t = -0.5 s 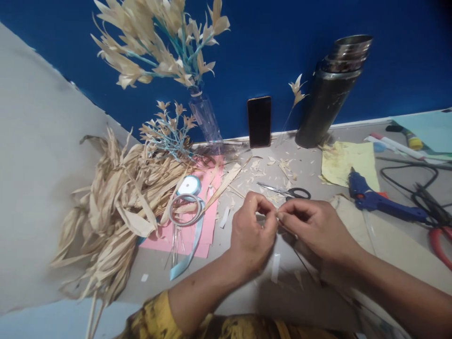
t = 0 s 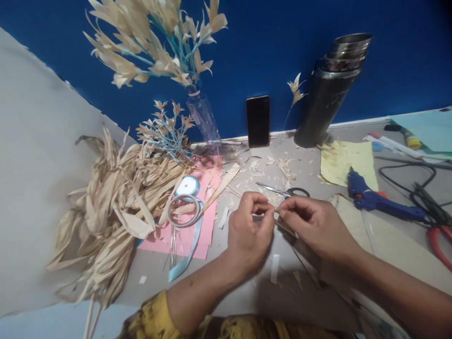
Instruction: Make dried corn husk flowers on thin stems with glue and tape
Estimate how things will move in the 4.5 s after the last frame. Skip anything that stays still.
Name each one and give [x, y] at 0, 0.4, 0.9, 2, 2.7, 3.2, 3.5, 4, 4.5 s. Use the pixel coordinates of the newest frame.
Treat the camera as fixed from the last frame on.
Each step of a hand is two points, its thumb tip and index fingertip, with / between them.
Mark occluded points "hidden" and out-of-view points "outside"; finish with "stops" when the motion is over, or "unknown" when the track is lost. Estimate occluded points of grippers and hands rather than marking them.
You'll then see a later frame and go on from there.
thin wooden stem: [288, 232] [289, 232] [289, 233] [288, 234] [284, 227] [280, 226] [286, 231] [286, 230] [280, 224]
small white tape strip: [275, 216] [277, 216] [278, 217] [278, 217] [280, 208] [277, 202] [278, 212] [277, 209] [279, 204]
left hand: [268, 211]/[266, 204] [271, 212]/[269, 202] [273, 215]/[272, 200] [273, 215]/[267, 206] [270, 206]/[270, 199] [272, 200]/[262, 195] [274, 210]/[274, 205] [271, 206]/[274, 204] [260, 193]/[250, 189]
right hand: [282, 213]/[279, 220] [282, 214]/[281, 219] [283, 215]/[283, 219] [282, 217]/[283, 223] [281, 211]/[288, 219] [286, 206]/[292, 213] [279, 207]/[286, 216] [278, 207]/[287, 217] [285, 206]/[292, 214]

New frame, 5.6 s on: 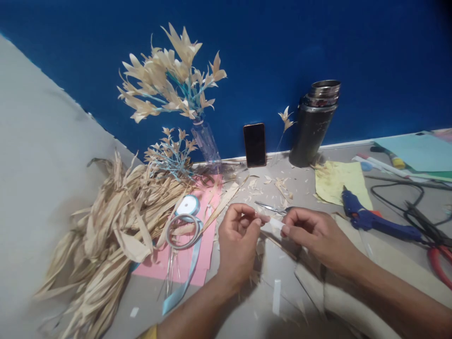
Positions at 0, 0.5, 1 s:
small white tape strip: [276, 224] [284, 214] [279, 206]
left hand: [261, 218]/[254, 214] [247, 208]/[238, 207] [265, 219]/[261, 218]
right hand: [282, 228]/[290, 238] [289, 218]/[294, 226] [287, 201]/[279, 220]

